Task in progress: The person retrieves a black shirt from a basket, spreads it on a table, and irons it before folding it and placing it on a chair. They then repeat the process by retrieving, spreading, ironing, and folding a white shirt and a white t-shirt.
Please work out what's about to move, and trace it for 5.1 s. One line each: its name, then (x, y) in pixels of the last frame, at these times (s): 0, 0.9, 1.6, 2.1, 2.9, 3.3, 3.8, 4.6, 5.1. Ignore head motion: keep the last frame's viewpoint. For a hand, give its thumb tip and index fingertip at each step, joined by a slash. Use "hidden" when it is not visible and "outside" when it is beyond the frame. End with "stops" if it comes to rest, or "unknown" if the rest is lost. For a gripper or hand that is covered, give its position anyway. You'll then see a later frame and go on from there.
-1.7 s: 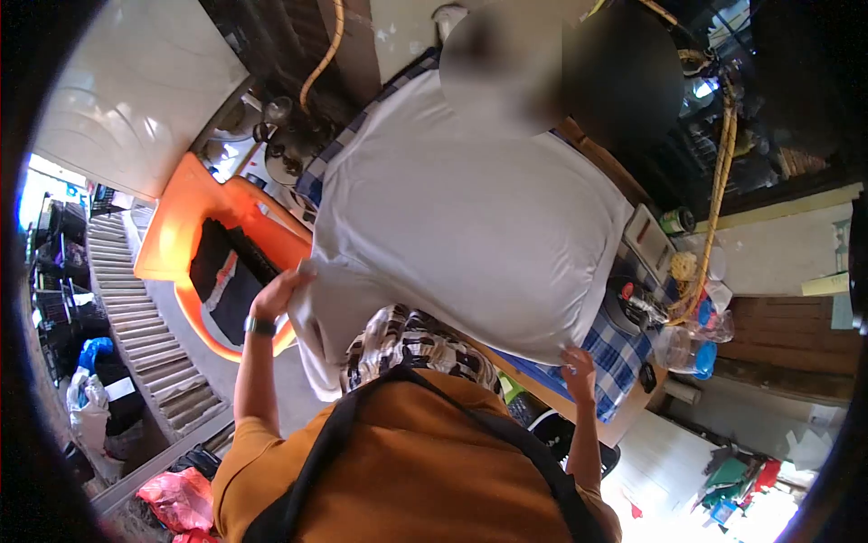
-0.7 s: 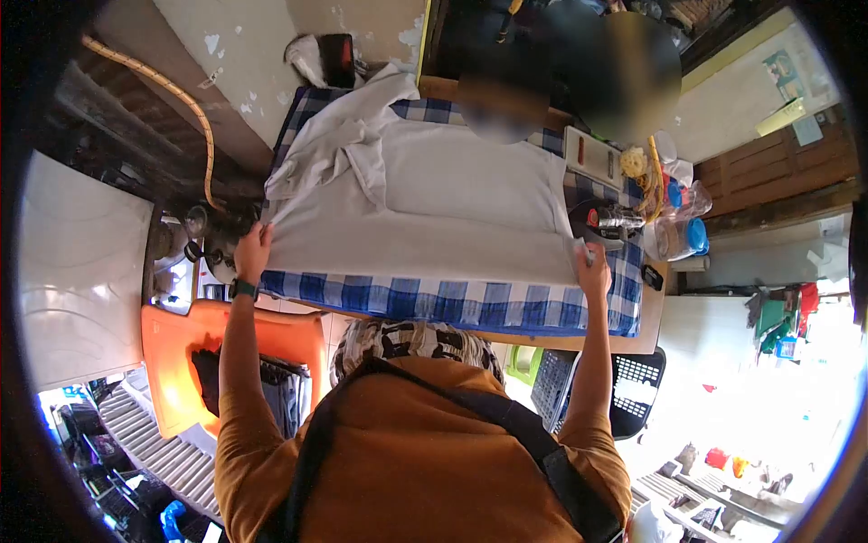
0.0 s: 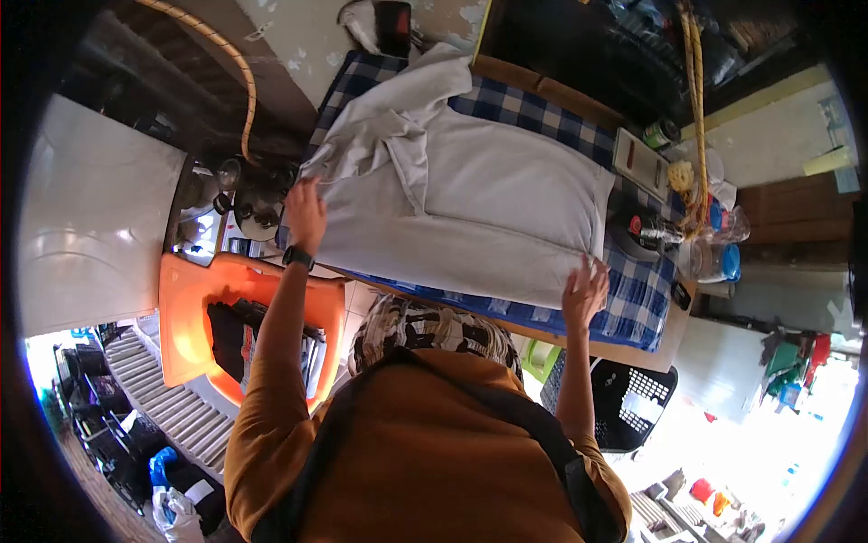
white long-sleeved shirt: (450, 197) (449, 200) (460, 206) (476, 201) (466, 202) (449, 216) (462, 234) (443, 224) (418, 218)
left hand: (319, 197)/(315, 173) (414, 202)/(402, 187) (317, 223)/(317, 213) (431, 237)/(449, 218) (370, 99)/(360, 85) (318, 138)/(321, 131) (333, 151)/(316, 155) (437, 106)/(426, 79) (351, 194)/(381, 187)
right hand: (576, 267)/(588, 253) (483, 112)/(481, 110) (595, 258)/(595, 268) (586, 261)/(590, 262) (592, 171)/(596, 156) (609, 233)/(611, 218) (601, 270)/(598, 246) (549, 257)/(559, 238) (428, 200)/(471, 138)

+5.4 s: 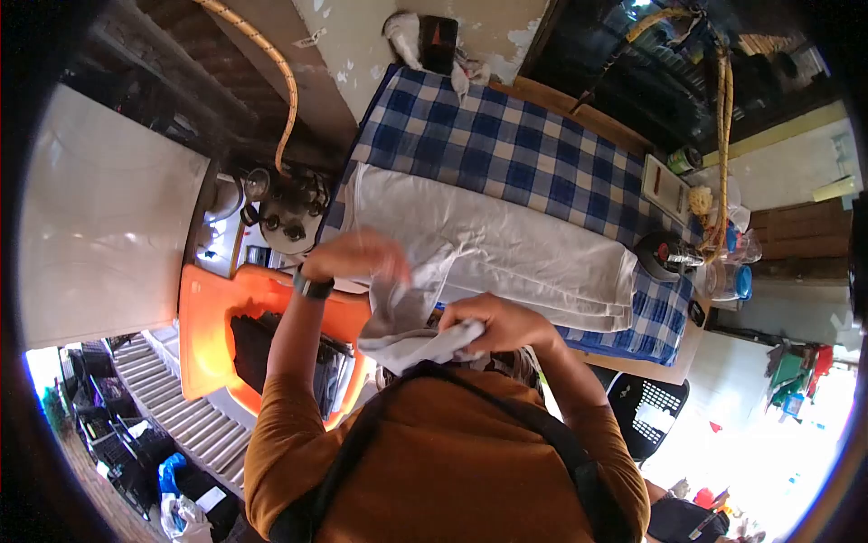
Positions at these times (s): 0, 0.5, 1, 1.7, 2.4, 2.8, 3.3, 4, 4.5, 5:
white long-sleeved shirt: (481, 255) (498, 259) (498, 257) (514, 264) (495, 253) (478, 250) stops
black steam iron: (667, 257) (667, 257) (667, 257) (667, 257) (667, 257) (667, 257) (660, 256) (553, 223) (415, 255) (517, 210)
left hand: (391, 266)/(401, 279) (413, 233)/(395, 239) (401, 202)/(394, 193) (458, 224)/(466, 216) (495, 286)/(513, 267) (498, 297)/(519, 277) (474, 317)/(470, 305) (349, 194)/(342, 184) (366, 157)/(355, 157) (364, 155)/(355, 159)
right hand: (462, 352)/(446, 332) (624, 258)/(636, 249) (636, 260)/(642, 253) (613, 259)/(620, 256) (636, 262)/(639, 263) (635, 267)/(646, 257) (663, 258)/(662, 231) (543, 197)/(560, 204) (405, 273)/(413, 230) (513, 199)/(530, 194)

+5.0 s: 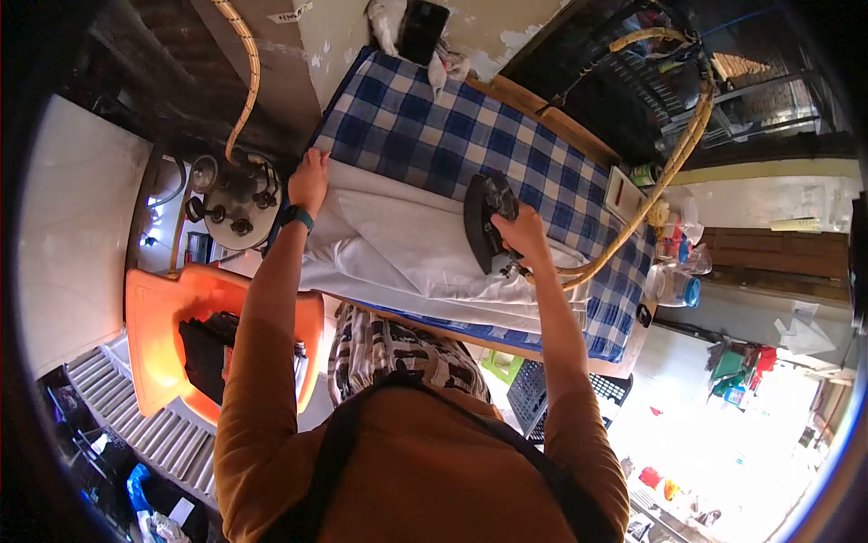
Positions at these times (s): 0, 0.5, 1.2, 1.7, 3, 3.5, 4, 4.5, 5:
white long-sleeved shirt: (427, 251) (427, 251) (427, 251) (447, 242) (425, 254) (465, 265) stops
black steam iron: (491, 224) (530, 275) (624, 281) (624, 281) (624, 281) (622, 281) (599, 291) (598, 282) (598, 281)
left hand: (328, 151)/(317, 154) (318, 159)/(302, 151) (430, 276)/(418, 252) (488, 288)/(491, 257) (382, 235)/(366, 220) (422, 244)/(416, 239) (432, 253)/(409, 239) stops
right hand: (490, 214)/(504, 207) (532, 269)/(545, 262) (574, 295)/(589, 297) (580, 288)/(579, 283) (511, 269)/(519, 263) (634, 287)/(636, 263) (605, 291)/(607, 265) (601, 274)/(606, 256) (600, 273)/(604, 257)

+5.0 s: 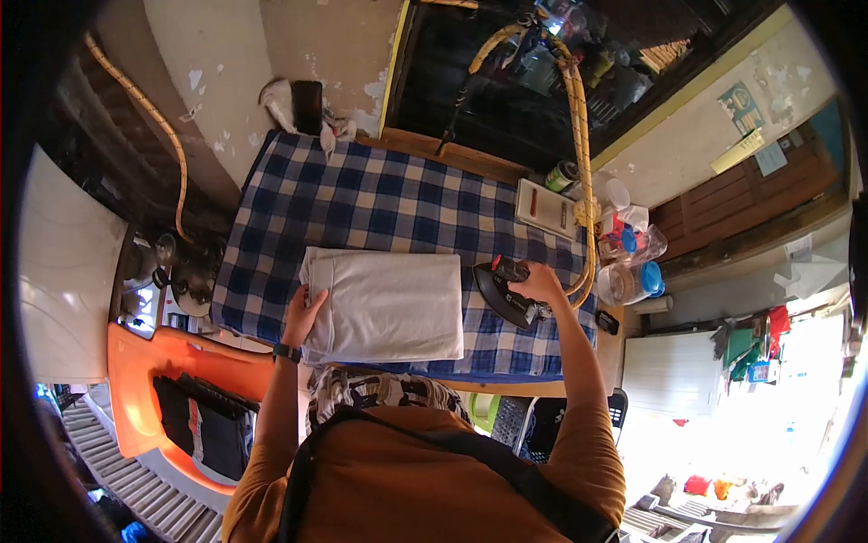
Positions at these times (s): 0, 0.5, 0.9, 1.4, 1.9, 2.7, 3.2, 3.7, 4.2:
white long-sleeved shirt: (384, 307) (384, 307) (384, 307) (384, 307) (384, 307) (355, 286) (390, 289) stops
black steam iron: (507, 289) (503, 293) (395, 278) (395, 338) (509, 285) (511, 287) (511, 287) (505, 272) (403, 236)
left hand: (324, 289)/(315, 284) (306, 282)/(306, 286) (312, 309)/(299, 303) (315, 277)/(304, 275) (311, 259)/(305, 259) (289, 237)/(331, 224) (321, 265)/(325, 268) (341, 344)/(334, 354) (336, 355)/(330, 362)
right hand: (513, 281)/(517, 265) (510, 286)/(511, 269) (410, 265)/(414, 243) (405, 356)/(401, 329) (519, 264)/(541, 259) (395, 341)/(399, 317) (484, 311)/(481, 284) (512, 262)/(517, 257) (401, 213)/(413, 218)

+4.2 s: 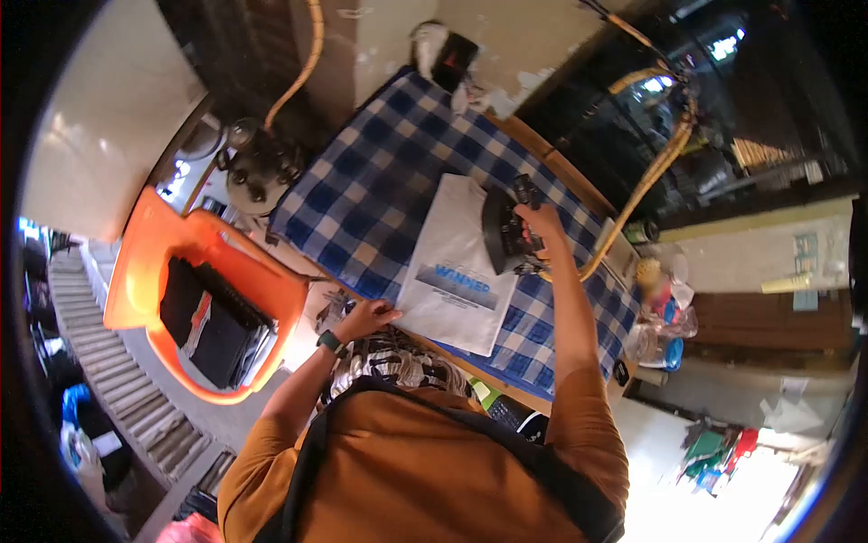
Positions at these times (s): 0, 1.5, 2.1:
white long-sleeved shirt: (460, 266) (471, 266) (212, 336)
black steam iron: (510, 228) (566, 325) (566, 325)
left hand: (401, 312)/(388, 315) (411, 311)/(410, 290) (161, 388)/(159, 357)
right hand: (515, 206)/(522, 215) (495, 313)/(515, 304) (178, 328)/(183, 289)

